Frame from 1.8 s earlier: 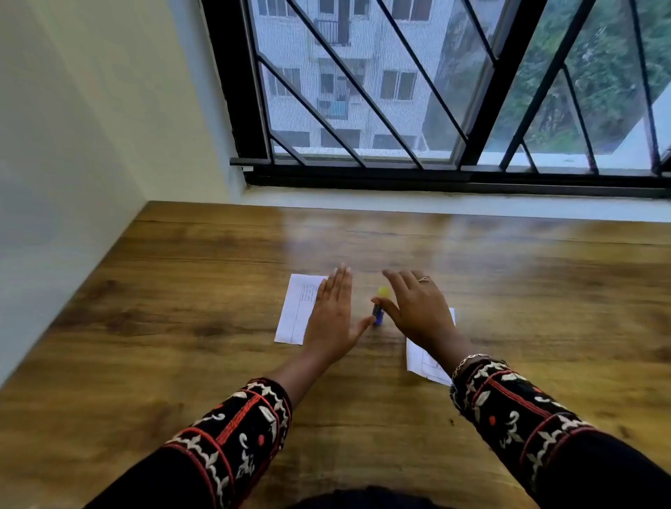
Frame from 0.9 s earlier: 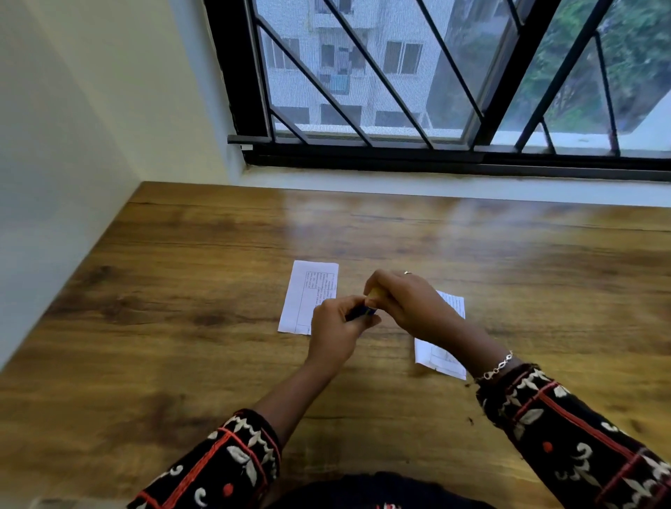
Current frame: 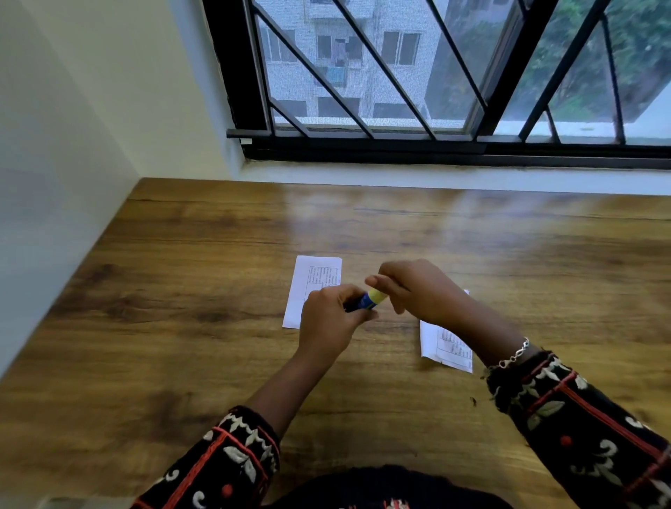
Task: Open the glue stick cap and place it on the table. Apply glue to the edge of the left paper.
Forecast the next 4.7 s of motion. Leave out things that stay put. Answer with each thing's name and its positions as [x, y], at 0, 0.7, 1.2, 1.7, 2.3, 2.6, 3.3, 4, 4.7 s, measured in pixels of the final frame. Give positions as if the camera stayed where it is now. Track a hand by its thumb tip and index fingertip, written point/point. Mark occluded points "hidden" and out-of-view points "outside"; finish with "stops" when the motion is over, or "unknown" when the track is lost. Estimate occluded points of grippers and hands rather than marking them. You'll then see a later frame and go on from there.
blue glue stick: [358, 303] [360, 303] [348, 295] [355, 292] [373, 275] stops
yellow glue stick cap: [376, 295] [379, 299] [483, 285] [499, 310] stops
left hand: [378, 310]/[369, 293] [377, 311]/[370, 297] [365, 305]/[359, 296] [369, 304]/[360, 291] [388, 277]/[375, 269] [393, 273]/[379, 266] [387, 270]/[374, 259] stops
right hand: [364, 283]/[379, 291] [372, 287]/[371, 288] [474, 293]/[478, 283] [497, 322]/[493, 300] [379, 302]/[369, 282] [389, 278]/[366, 276] [379, 285]/[359, 269] [382, 277]/[353, 274] [381, 279]/[353, 282]

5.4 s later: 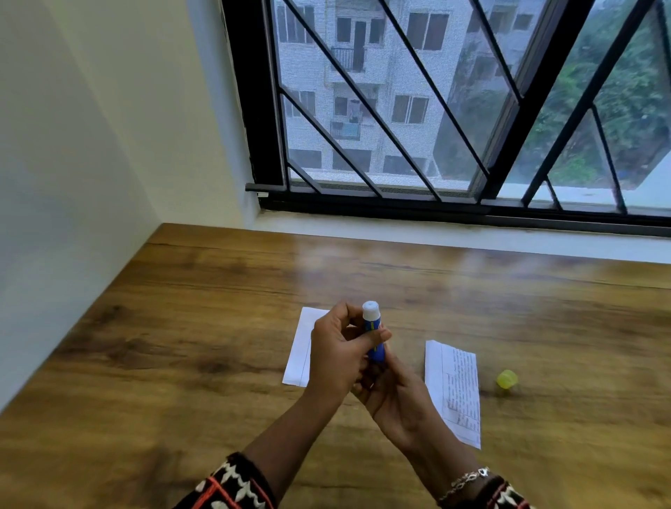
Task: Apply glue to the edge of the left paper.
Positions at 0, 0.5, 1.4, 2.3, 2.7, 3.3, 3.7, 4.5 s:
blue glue stick: [373, 331] [391, 312] [318, 290] [321, 292] [339, 296] [350, 302] [347, 314] [340, 350]
left hand: [388, 331]/[371, 321] [337, 346]/[341, 324] [327, 362]/[325, 326] [328, 363]/[325, 329] [329, 365]/[326, 329] [330, 363]/[327, 327] [325, 354]/[327, 330] [319, 357]/[325, 333]
right hand: [383, 341]/[351, 342] [400, 313]/[391, 312] [317, 293]/[318, 288] [319, 299]/[320, 293] [337, 301]/[337, 294] [346, 309]/[347, 301] [342, 323]/[342, 314] [336, 359]/[331, 346]

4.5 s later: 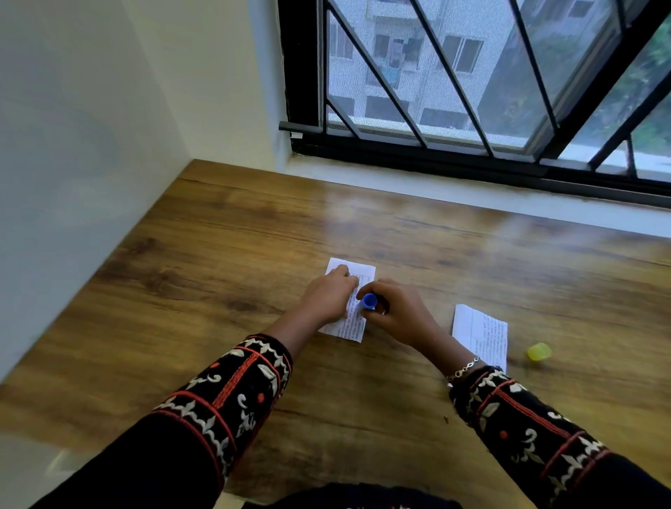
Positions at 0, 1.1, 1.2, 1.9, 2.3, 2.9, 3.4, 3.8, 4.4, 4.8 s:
blue glue stick: [368, 303] [424, 316] [429, 316] [437, 304] [430, 286] [418, 281] [413, 301] [409, 326] [440, 323] [440, 318]
small printed paper slip: [348, 299] [354, 298] [356, 298] [362, 298] [360, 299] [360, 299] [360, 299] [360, 299] [365, 301] [368, 297]
left hand: [344, 308]/[352, 285] [350, 308]/[347, 285] [356, 307]/[348, 283] [380, 292]/[356, 282] [373, 306]/[367, 285] [374, 308]/[375, 282] [375, 307]/[375, 277] [374, 307]/[374, 280] [345, 301]/[370, 295] [364, 300]/[361, 283]
right hand: [363, 312]/[359, 299] [425, 318]/[422, 310] [428, 318]/[426, 310] [435, 302]/[434, 300] [422, 286]/[427, 285] [409, 283]/[416, 278] [402, 303]/[409, 298] [398, 328]/[405, 321] [437, 325]/[435, 320] [438, 317]/[437, 314]

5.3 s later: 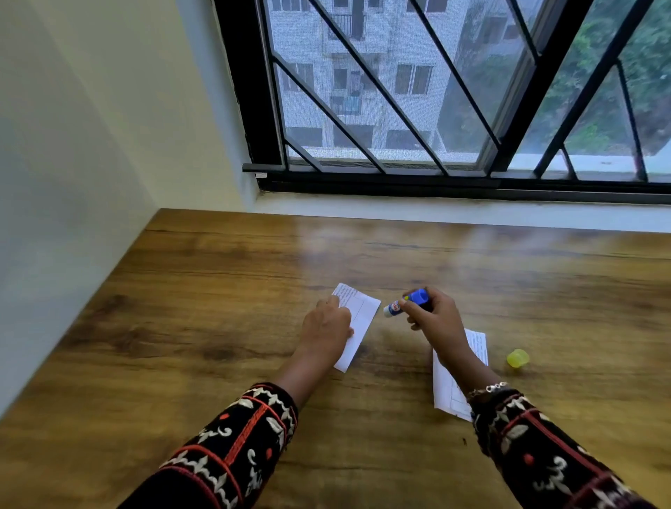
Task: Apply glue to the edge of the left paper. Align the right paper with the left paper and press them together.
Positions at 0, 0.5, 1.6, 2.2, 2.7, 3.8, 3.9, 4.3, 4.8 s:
blue glue stick: [407, 302] [393, 287] [357, 344] [356, 370] [428, 340] [516, 318] stops
left hand: [348, 323]/[337, 320] [339, 329]/[348, 307] [340, 329]/[349, 303] stops
right hand: [400, 302]/[403, 301] [384, 291]/[391, 289] [346, 349]/[349, 334] [348, 375]/[350, 363] [420, 353]/[419, 340] [507, 336]/[518, 315] [526, 330]/[538, 311] [457, 361]/[467, 342] [445, 371]/[468, 338]

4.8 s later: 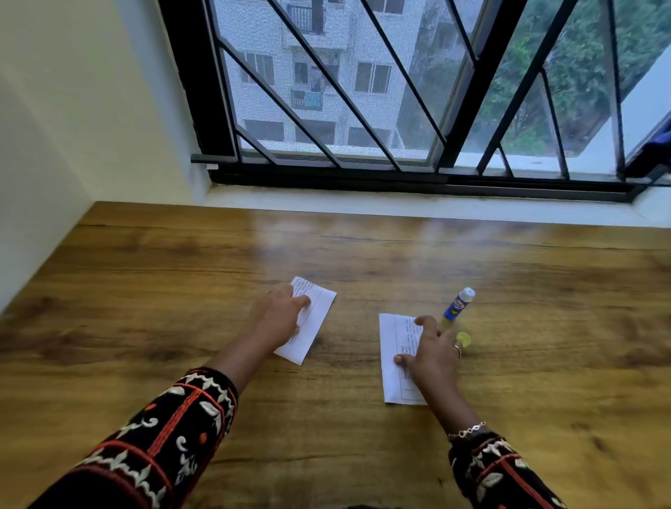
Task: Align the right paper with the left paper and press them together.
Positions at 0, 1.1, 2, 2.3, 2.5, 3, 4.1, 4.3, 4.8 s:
small printed paper slip: [305, 319] [305, 319] [305, 319] [305, 319] [305, 319] [295, 310] [304, 307] [301, 296] [294, 297]
creased printed paper slip: [404, 359] [399, 361] [341, 297] [317, 310] [311, 315] [325, 335] [335, 337] [332, 320] [333, 296]
left hand: [295, 320]/[305, 295] [296, 317]/[304, 295] [306, 288]/[306, 293] [279, 306]/[280, 306] [275, 309]/[276, 312] [288, 289]/[269, 286] [301, 283]/[298, 276] [313, 273]/[311, 267] [322, 251]/[323, 250]
right hand: [398, 357]/[418, 324] [389, 362]/[420, 312] [360, 306]/[349, 313] [364, 280]/[358, 278] [343, 278]/[344, 283] [343, 291]/[345, 294] [345, 289]/[348, 289] [339, 269]/[337, 263] [338, 243]/[335, 234]

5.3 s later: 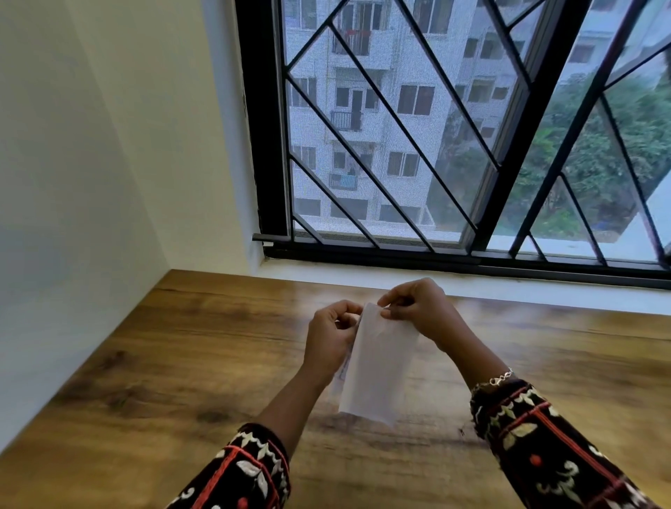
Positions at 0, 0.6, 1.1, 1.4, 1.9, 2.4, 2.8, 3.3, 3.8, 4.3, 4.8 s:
left hand: [371, 321]/[372, 316] [368, 320]/[367, 315] [368, 319]/[369, 316] [370, 320]/[369, 316] [367, 322]/[366, 311] [366, 316]/[365, 314] [365, 315]/[364, 320] [358, 311]/[364, 317] [357, 311]/[364, 319] [354, 308]/[358, 316] [354, 308]/[359, 316]
right hand: [381, 313]/[379, 305] [382, 314]/[379, 308] [378, 313]/[377, 310] [378, 310]/[379, 310] [379, 312]/[379, 313] [375, 317]/[376, 318] [375, 320]/[375, 319] [374, 321]/[375, 321] [373, 322]/[374, 314] [369, 317]/[371, 318] [366, 315]/[370, 319]

